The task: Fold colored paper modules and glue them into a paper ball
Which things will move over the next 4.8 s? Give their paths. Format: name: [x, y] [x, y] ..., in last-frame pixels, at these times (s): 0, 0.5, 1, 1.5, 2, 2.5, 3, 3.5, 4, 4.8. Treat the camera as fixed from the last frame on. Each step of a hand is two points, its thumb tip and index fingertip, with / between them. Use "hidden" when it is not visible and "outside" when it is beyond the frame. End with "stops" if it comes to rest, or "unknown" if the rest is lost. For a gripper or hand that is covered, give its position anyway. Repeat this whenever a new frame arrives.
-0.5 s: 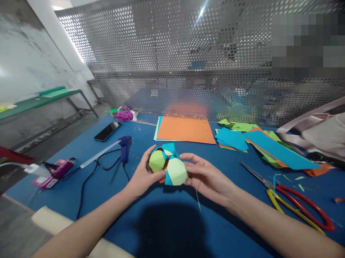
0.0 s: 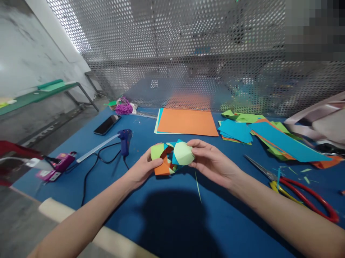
left hand: [164, 159]/[165, 145] [162, 160]/[164, 144] [159, 153]/[165, 146] [162, 157]/[166, 149] [162, 158]/[166, 147] [163, 159]/[165, 148] [163, 154]/[168, 149] [162, 152]/[165, 149] [176, 174]/[171, 146] [167, 165]/[167, 147]
right hand: [190, 150]/[189, 145] [187, 155]/[186, 150] [189, 154]/[187, 150] [183, 167]/[181, 151] [186, 162]/[182, 152] [184, 164]/[181, 151] [186, 158]/[183, 150] [187, 150]/[186, 148] [187, 149]/[185, 148] [190, 157]/[187, 154]

